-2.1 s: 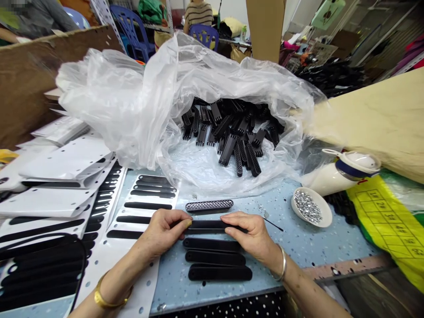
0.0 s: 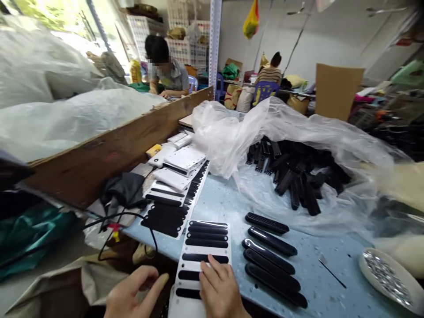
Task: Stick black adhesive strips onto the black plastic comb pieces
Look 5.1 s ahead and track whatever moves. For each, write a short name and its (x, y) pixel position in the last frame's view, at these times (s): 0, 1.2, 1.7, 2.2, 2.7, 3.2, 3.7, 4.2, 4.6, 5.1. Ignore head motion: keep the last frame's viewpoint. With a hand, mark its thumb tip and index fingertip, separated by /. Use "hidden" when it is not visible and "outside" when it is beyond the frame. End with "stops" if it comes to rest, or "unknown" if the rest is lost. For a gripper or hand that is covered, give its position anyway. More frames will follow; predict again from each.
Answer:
white backing sheet with black strips: (201, 269) (208, 297) (205, 292) (193, 227) (193, 217) (203, 217) stops
black adhesive strip: hidden (218, 264) (211, 259) (333, 280) (298, 249) (274, 228) (280, 230) (281, 226) (287, 237) (273, 226)
right hand: (207, 283)/(197, 274) (217, 270)/(206, 281) (223, 275)/(214, 261) (323, 252)/(321, 243) (305, 238)/(300, 232) (269, 229)/(265, 224) (289, 236)/(283, 232) (301, 238)/(298, 233) (294, 242)/(290, 237) (284, 231)/(281, 227)

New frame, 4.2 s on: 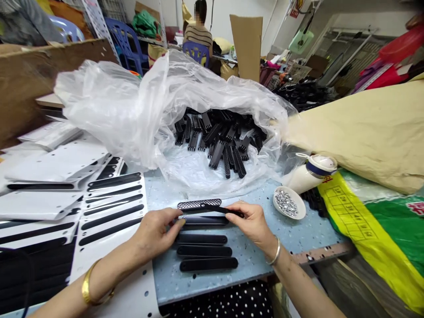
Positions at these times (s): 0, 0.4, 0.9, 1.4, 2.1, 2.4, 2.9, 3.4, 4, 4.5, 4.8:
black adhesive strip: (209, 210) (214, 220) (202, 213) stops
black plastic comb piece: (199, 205) (199, 205) (199, 205) (200, 218) stops
left hand: (183, 219)/(185, 217) (179, 220)/(177, 226) (178, 220)/(183, 215) (178, 220)/(183, 219) (178, 220)/(182, 219) (178, 220)/(182, 219) (179, 219)/(183, 219) (178, 219)/(183, 219) (179, 219)/(183, 220) (177, 219)/(185, 214) (178, 218)/(185, 216)
right hand: (227, 213)/(224, 210) (221, 221)/(216, 218) (212, 214)/(208, 211) (207, 214)/(202, 211) stops

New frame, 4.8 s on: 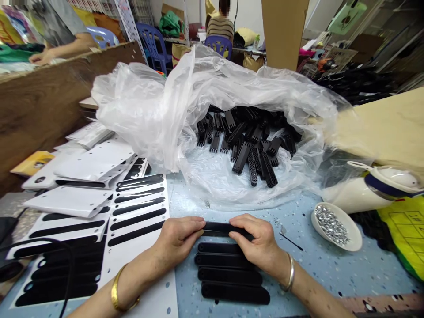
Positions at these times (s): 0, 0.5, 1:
left hand: (202, 229)/(209, 227) (192, 244)/(217, 228) (191, 241)/(218, 226)

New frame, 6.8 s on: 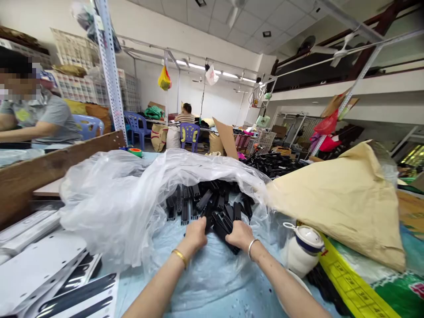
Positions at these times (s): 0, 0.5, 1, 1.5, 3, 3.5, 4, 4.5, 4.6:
left hand: (210, 231)/(208, 224) (204, 223)/(199, 217) (207, 218)/(204, 213) (207, 316)/(206, 300) outside outside outside outside outside
right hand: (226, 237)/(231, 234) (216, 234)/(219, 227) (210, 231)/(214, 232) (215, 226)/(216, 227) outside outside outside outside outside

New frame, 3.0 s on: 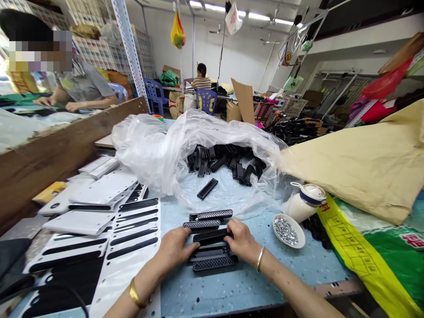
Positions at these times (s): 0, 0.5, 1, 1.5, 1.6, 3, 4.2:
black lattice comb piece: (215, 262) (215, 262) (215, 262) (212, 270) (210, 273) (205, 266) (205, 266)
black lattice comb piece: (201, 225) (201, 225) (201, 225) (201, 225) (201, 225) (204, 225) (205, 241)
left hand: (195, 240)/(192, 237) (189, 255)/(188, 253) (185, 260)/(188, 255) (191, 278)/(198, 268) (188, 282)/(197, 272) (194, 225)/(192, 231) (186, 226)/(190, 217)
right hand: (227, 237)/(226, 233) (227, 249)/(230, 249) (233, 254)/(230, 245) (234, 278)/(229, 267) (230, 270)/(229, 270) (217, 219)/(221, 224) (227, 213)/(225, 207)

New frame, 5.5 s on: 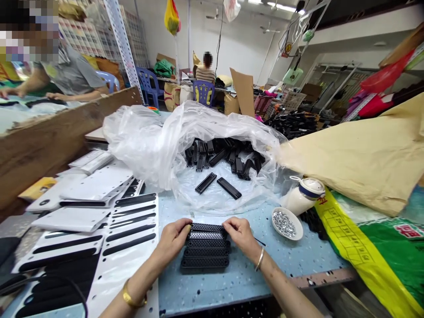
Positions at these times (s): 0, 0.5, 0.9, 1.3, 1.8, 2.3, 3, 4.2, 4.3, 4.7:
black lattice comb piece: (205, 262) (212, 267) (216, 273) (215, 271) (216, 267) stops
black lattice comb piece: (206, 253) (212, 259) (215, 263) (215, 261) (215, 256) stops
black lattice comb piece: (207, 244) (211, 247) (214, 251) (214, 251) (215, 247) stops
black lattice comb piece: (206, 236) (211, 239) (214, 242) (214, 242) stops
black lattice comb piece: (207, 228) (211, 231) (214, 235) (214, 234) stops
pinch of small silver metal pieces: hidden hidden hidden hidden hidden hidden (287, 217) (213, 240) stops
left hand: (191, 224)/(194, 224) (191, 231)/(196, 223) (194, 234)/(200, 228) (196, 232)/(202, 230) (194, 228)/(196, 224) (205, 223)/(206, 226) (204, 227)/(206, 234) (206, 230)/(210, 233) (206, 231)/(211, 232) (206, 236)/(211, 237)
right hand: (225, 223)/(222, 228) (232, 221)/(222, 227) (233, 224)/(225, 230) (234, 223)/(225, 230) (267, 218)/(264, 214) (277, 216)/(277, 210) (280, 210)/(282, 216) (222, 230)/(216, 230) (224, 229)/(218, 230) (283, 218)/(277, 219)

